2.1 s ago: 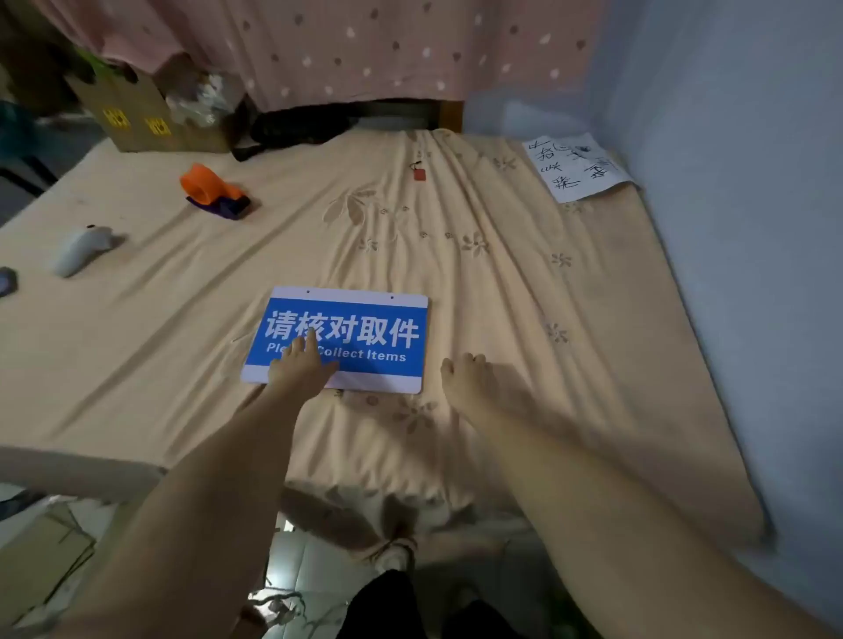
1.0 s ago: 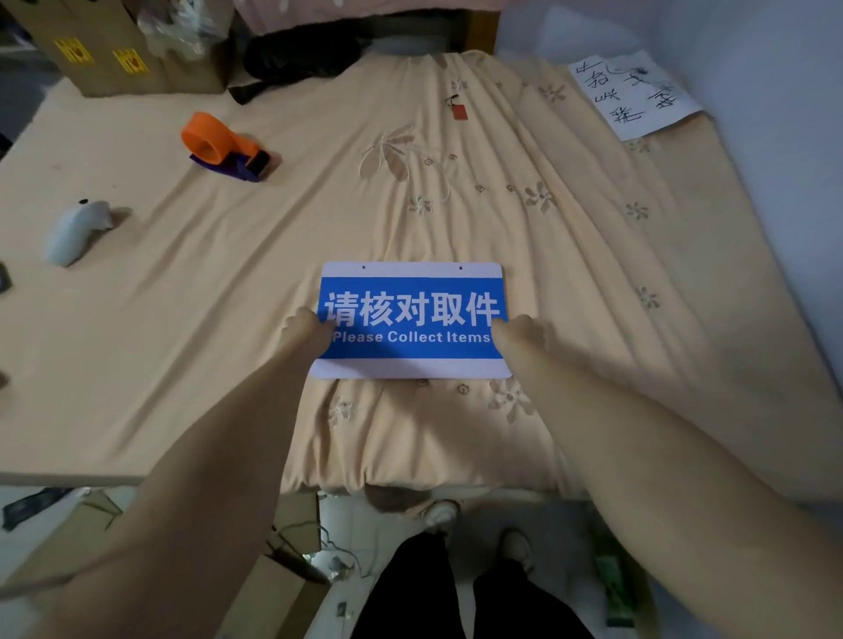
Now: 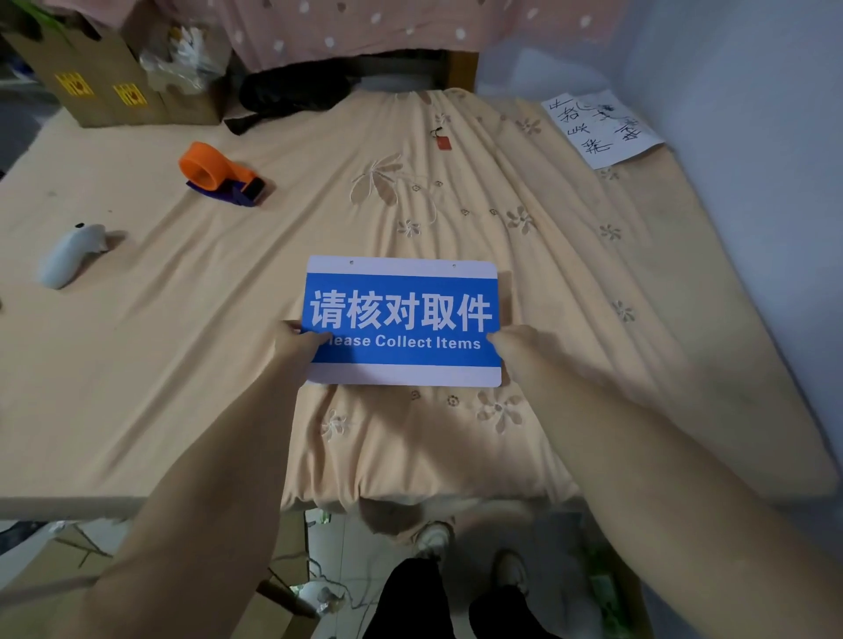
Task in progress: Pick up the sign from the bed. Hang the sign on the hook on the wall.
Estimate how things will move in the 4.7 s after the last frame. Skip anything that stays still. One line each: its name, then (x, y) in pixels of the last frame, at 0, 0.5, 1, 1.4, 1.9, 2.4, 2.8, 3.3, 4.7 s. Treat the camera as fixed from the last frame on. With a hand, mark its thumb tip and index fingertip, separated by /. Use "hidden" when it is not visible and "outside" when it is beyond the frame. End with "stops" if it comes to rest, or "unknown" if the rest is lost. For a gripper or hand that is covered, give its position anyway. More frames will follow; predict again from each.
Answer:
blue and white sign: (402, 320) (412, 272) (439, 224) (511, 196) (697, 207) outside outside outside hidden
left hand: (329, 332)/(310, 326) (331, 274)/(304, 245) (352, 230)/(321, 195) (417, 192)/(392, 154) (578, 180)/(557, 134) (755, 203)/(743, 142) outside outside unknown
right hand: (494, 340)/(489, 341) (499, 293)/(498, 265) (535, 249)/(548, 198) (603, 233)/(638, 183) (810, 284)/outside outside outside unknown

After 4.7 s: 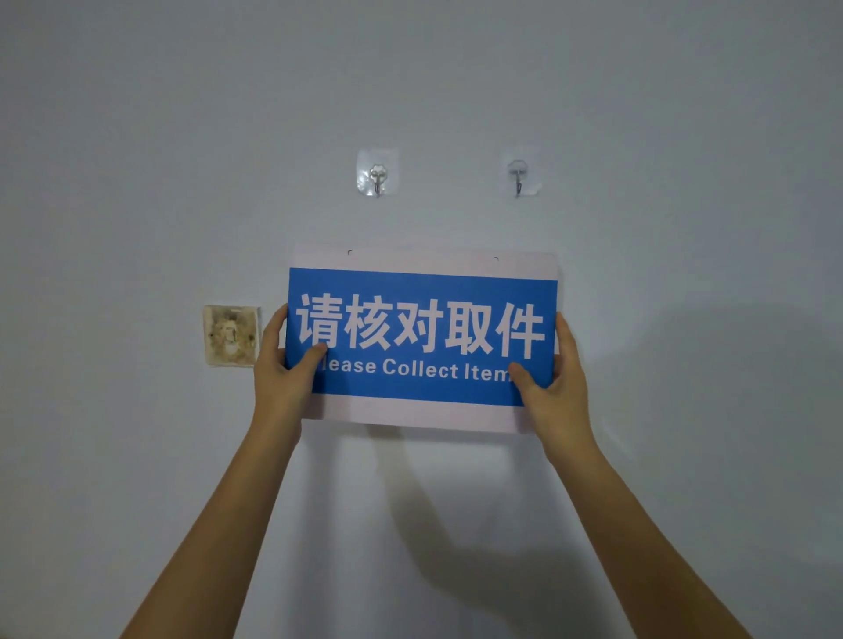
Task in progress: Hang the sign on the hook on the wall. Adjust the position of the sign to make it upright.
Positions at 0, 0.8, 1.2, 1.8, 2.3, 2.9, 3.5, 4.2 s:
blue and white sign: (421, 337) (444, 259) (453, 246) (451, 250) (450, 256) (442, 266) (439, 273) (434, 270)
left hand: (320, 340)/(287, 303) (343, 258)/(311, 223) (354, 247)/(324, 214) (356, 258)/(326, 223) (352, 257)/(321, 224) (344, 264)/(316, 235) (345, 269)/(316, 240) (349, 272)/(329, 236)
right hand: (514, 361)/(554, 311) (528, 282)/(570, 228) (535, 269)/(581, 217) (534, 271)/(580, 216) (532, 278)/(579, 220) (523, 283)/(570, 230) (520, 293)/(566, 242) (522, 295)/(568, 243)

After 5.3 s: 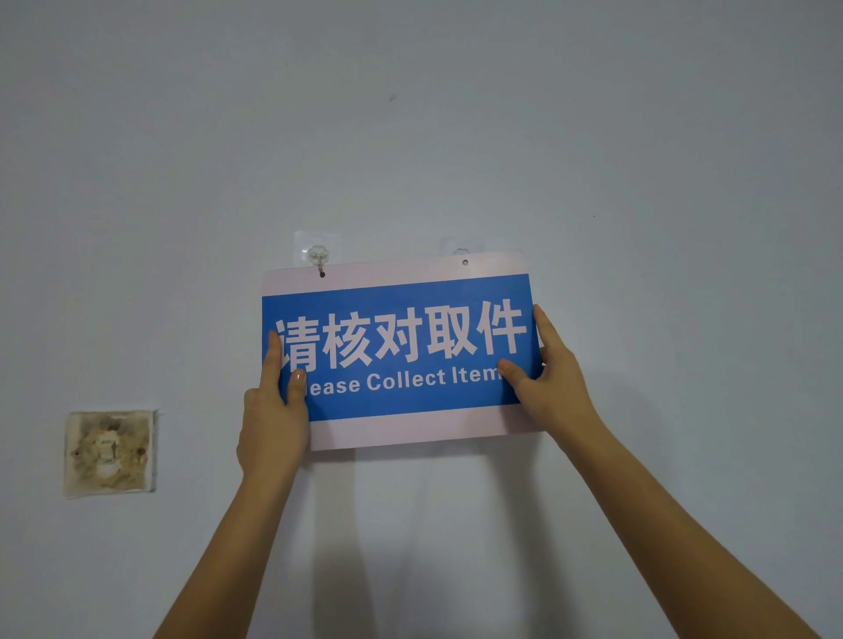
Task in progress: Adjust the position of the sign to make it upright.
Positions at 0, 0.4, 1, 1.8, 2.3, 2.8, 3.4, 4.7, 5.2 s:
left hand: (297, 365)/(268, 329) (297, 366)/(269, 328) (294, 363)/(268, 322) (290, 365)/(263, 323) (289, 368)/(246, 323) (293, 370)/(243, 337) (293, 372)/(243, 338) (390, 306)/(380, 254) (316, 282)/(285, 258)
right hand: (500, 357)/(535, 302) (500, 362)/(531, 308) (494, 370)/(529, 316) (490, 380)/(517, 341) (486, 374)/(518, 350) (484, 374)/(517, 353) (483, 375)/(512, 368) (405, 330)/(410, 285) (504, 290)/(516, 272)

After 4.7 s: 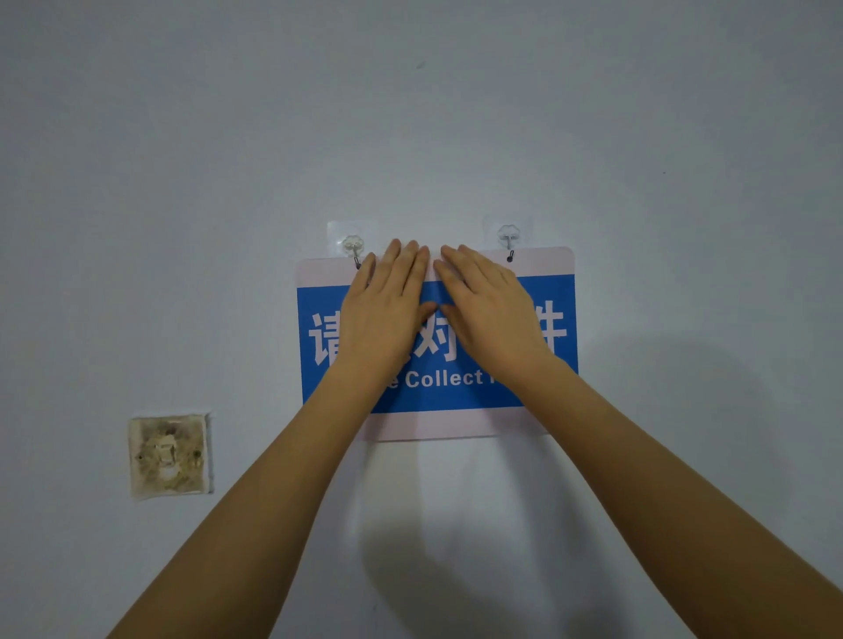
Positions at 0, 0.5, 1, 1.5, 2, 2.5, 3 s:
left hand: (434, 295)/(419, 239) (354, 275)/(320, 252) (338, 364)/(294, 335) (339, 391)/(291, 351) (344, 417)/(296, 370) (340, 436)/(302, 395) (382, 466)/(354, 418)
right hand: (451, 320)/(453, 271) (561, 268)/(574, 246) (552, 361)/(574, 339) (560, 389)/(582, 374) (549, 407)/(581, 374) (547, 418)/(570, 381) (515, 446)/(531, 409)

